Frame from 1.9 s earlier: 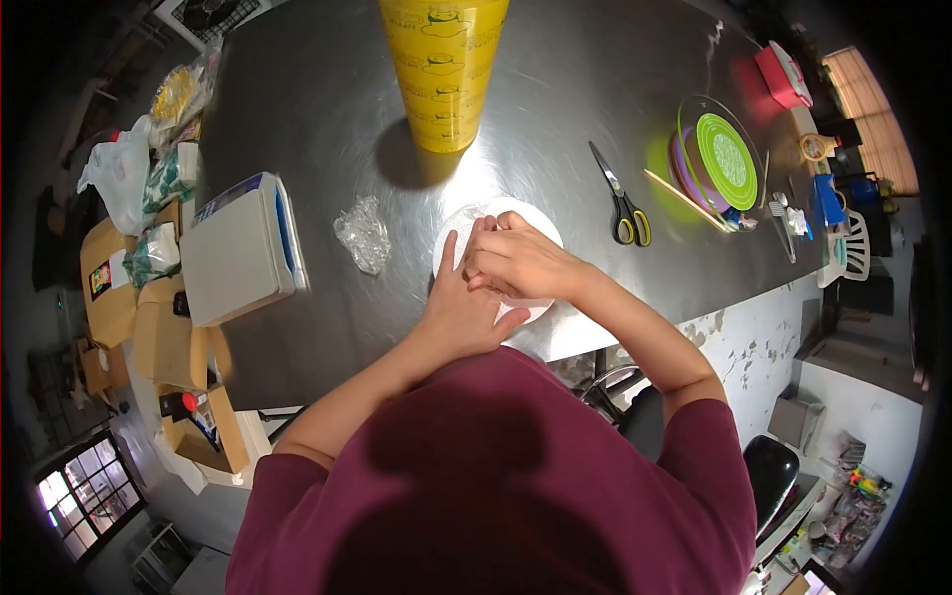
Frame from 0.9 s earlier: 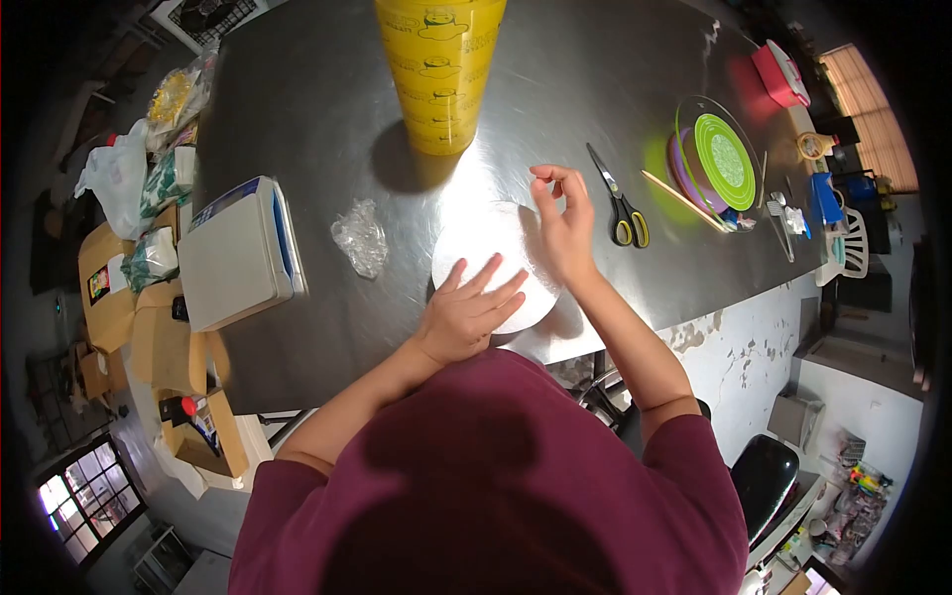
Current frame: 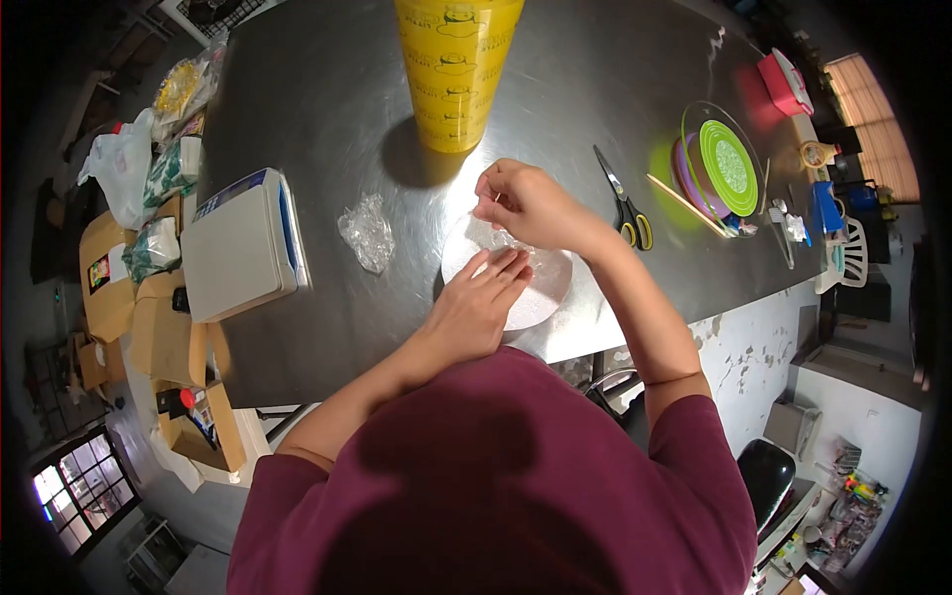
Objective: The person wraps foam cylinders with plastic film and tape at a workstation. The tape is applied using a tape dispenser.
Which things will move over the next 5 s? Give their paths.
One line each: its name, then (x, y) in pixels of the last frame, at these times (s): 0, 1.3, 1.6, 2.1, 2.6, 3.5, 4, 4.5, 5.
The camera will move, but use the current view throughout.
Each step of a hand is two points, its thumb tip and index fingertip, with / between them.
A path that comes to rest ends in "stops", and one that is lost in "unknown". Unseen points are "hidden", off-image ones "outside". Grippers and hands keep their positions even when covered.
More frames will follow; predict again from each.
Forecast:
left hand: (506, 300)/(526, 270) (500, 303)/(525, 272) (498, 303)/(525, 270) (499, 303)/(526, 272) (498, 305)/(526, 272) (502, 301)/(523, 271) (504, 299)/(514, 249) (503, 300)/(509, 255) (497, 301)/(500, 272)
right hand: (484, 213)/(486, 206) (535, 234)/(536, 223) (536, 240)/(537, 222) (519, 237)/(502, 217) (520, 221)/(513, 211) (546, 217)/(541, 219) (558, 228)/(539, 202) (521, 269)/(510, 248) (509, 300)/(505, 288)

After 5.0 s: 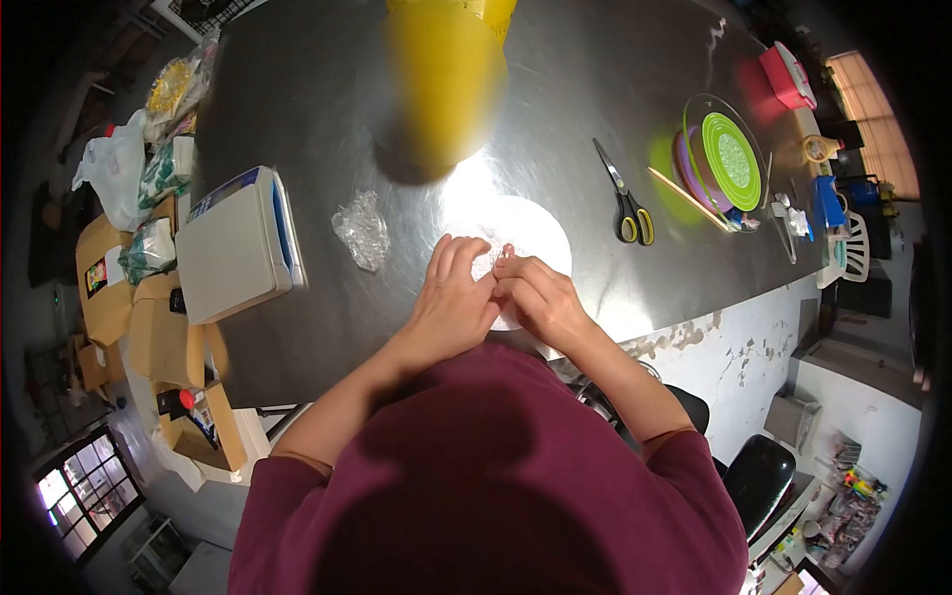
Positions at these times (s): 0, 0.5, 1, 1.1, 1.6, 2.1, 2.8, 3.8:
left hand: (495, 301)/(497, 271) (494, 300)/(505, 244) (499, 303)/(510, 262) (500, 301)/(511, 264) (522, 276)/(518, 222) (527, 285)/(521, 234) (523, 296)/(509, 273) (526, 304)/(508, 293)
right hand: (506, 299)/(502, 288) (502, 305)/(502, 293) (567, 251)/(560, 233) (559, 252)/(558, 234) (554, 245)/(556, 242) (575, 235)/(574, 235) (499, 253)/(480, 242) (488, 280)/(480, 271)

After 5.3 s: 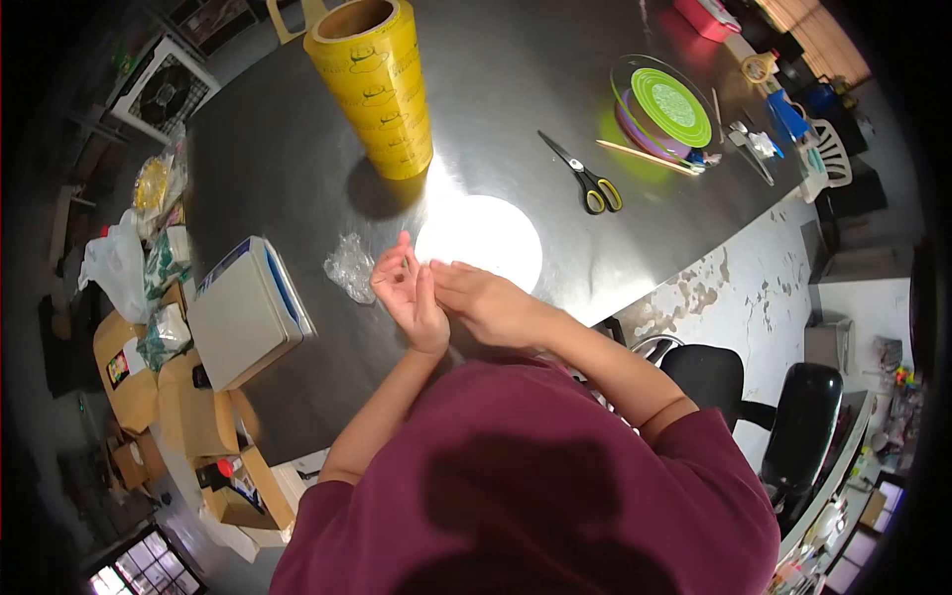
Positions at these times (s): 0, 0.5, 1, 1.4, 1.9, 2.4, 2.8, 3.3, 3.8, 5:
white foam cylinder wrapped in plastic film: (479, 251) (488, 260) (650, 275) (734, 259) (770, 229) (808, 194) (827, 179) (802, 131) (789, 126) (793, 128)
roll of clear tape: hidden hidden hidden hidden hidden (798, 111) (798, 111) (798, 111) (798, 111) (784, 92)
left hand: (424, 273)/(395, 253) (462, 271)/(430, 223) (653, 307)/(614, 234) (741, 270)/(710, 223) (773, 220)/(752, 193) (810, 184)/(797, 162) (829, 177)/(817, 157) (807, 133)/(792, 117) (794, 127)/(784, 113) (790, 98)/(775, 78)
right hand: (455, 316)/(426, 285) (535, 244)/(538, 231) (678, 279)/(709, 245) (754, 271)/(783, 241) (775, 223)/(800, 210) (816, 197)/(819, 181) (834, 191)/(839, 172) (816, 130)/(813, 122) (800, 111)/(794, 108) (795, 72)/(793, 66)

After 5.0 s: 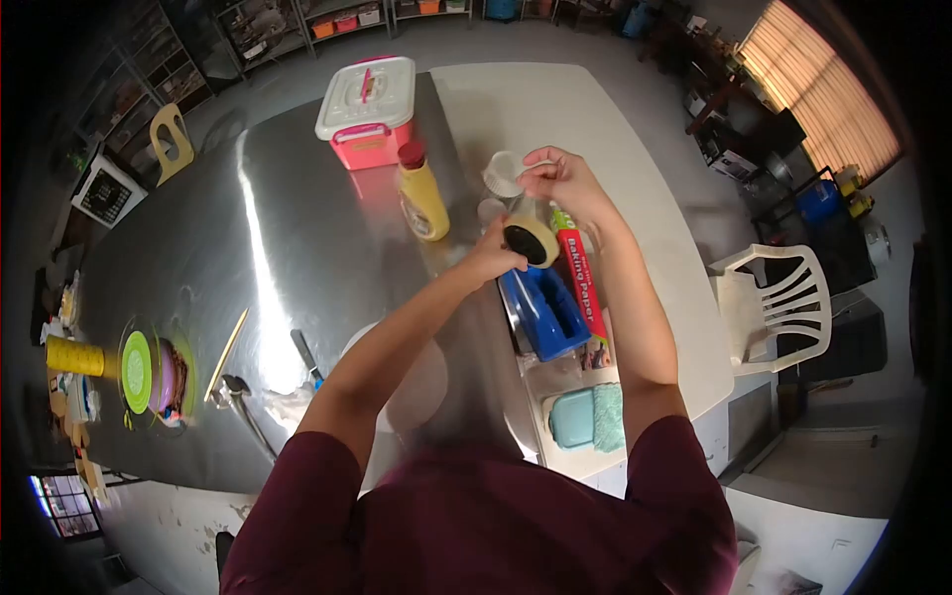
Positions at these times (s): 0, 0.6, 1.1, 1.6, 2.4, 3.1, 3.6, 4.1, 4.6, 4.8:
blue tape dispenser: (544, 309) (544, 309) (544, 309) (554, 311) (542, 291) (545, 289) (549, 303) (550, 309) (516, 295) (534, 295)
roll of clear tape: (530, 242) (547, 283) (558, 289) (548, 293) (548, 293) (548, 293) (545, 291) (543, 299) (520, 271) (537, 267)
left hand: (529, 261)/(506, 210) (537, 260)/(551, 247) (545, 271)/(549, 258) (531, 287)/(537, 260) (503, 226)/(472, 189) (516, 270)/(529, 235) (516, 285)/(558, 274) (515, 297)/(551, 274) (521, 313)/(494, 272) (561, 298)/(508, 276)
right hand: (524, 178)/(524, 161) (565, 219)/(568, 205) (575, 227)/(578, 214) (554, 241)/(555, 221) (522, 193)/(526, 177) (565, 197)/(563, 175) (560, 227)/(559, 196) (552, 234)/(543, 197) (535, 224)/(527, 186) (545, 245)/(518, 204)

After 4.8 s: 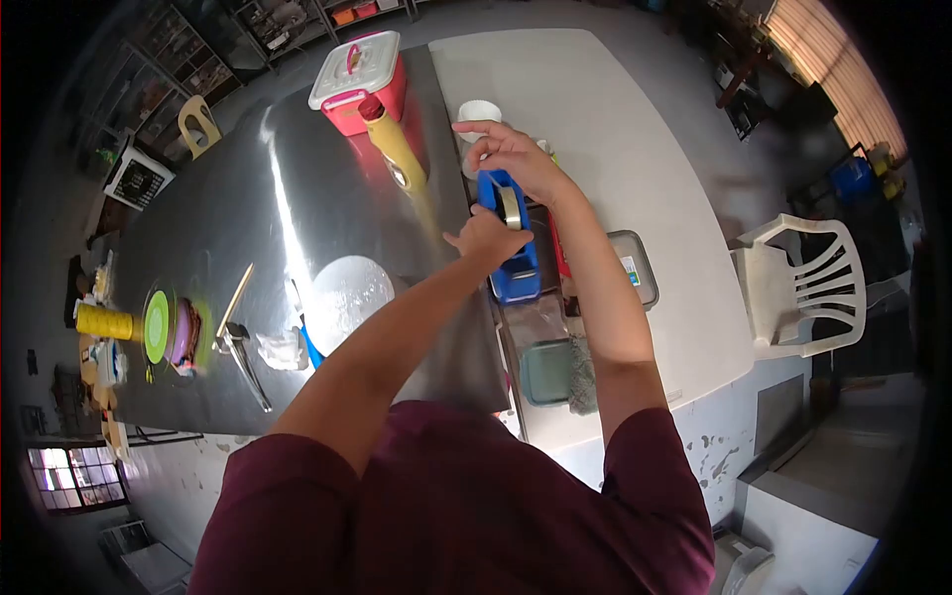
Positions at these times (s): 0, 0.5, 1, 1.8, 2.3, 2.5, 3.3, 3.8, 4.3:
strip of clear tape: hidden hidden (554, 276) (573, 288) (581, 319) (572, 309) (573, 324) (363, 308) (341, 322)
left hand: (532, 238)/(478, 218) (510, 265)/(496, 261) (557, 300)/(561, 286) (576, 303)/(574, 307) (594, 335)/(587, 345) (581, 327)/(576, 339) (572, 352)/(564, 358) (372, 338)/(378, 340) (357, 344)/(365, 351)
right hand: (483, 169)/(451, 131) (534, 210)/(518, 192) (555, 250)/(529, 236) (562, 254)/(568, 255) (563, 290)/(570, 262) (561, 282)/(570, 272) (577, 300)/(584, 300) (353, 273)/(357, 271) (321, 298)/(326, 297)

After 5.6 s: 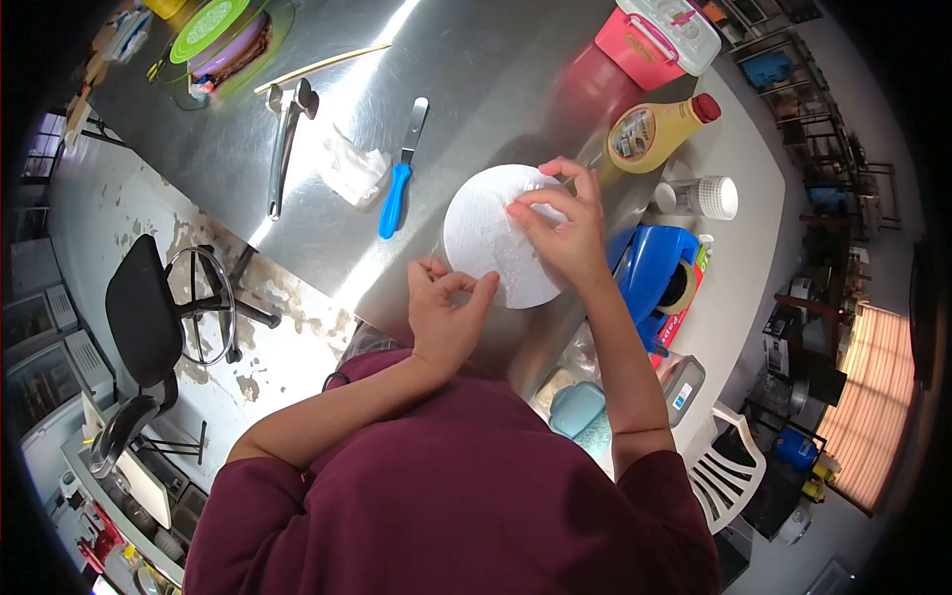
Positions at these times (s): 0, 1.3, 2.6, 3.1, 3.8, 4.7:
left hand: (494, 283)/(475, 293) (499, 278)/(457, 311) (455, 236)/(424, 237) (456, 238)/(425, 228) (387, 270)/(395, 272) (340, 301)/(355, 303)
right hand: (513, 213)/(524, 206) (508, 194)/(522, 180) (485, 268)/(479, 227) (473, 252)/(492, 214) (668, 348)/(678, 342) (646, 362)/(651, 365)

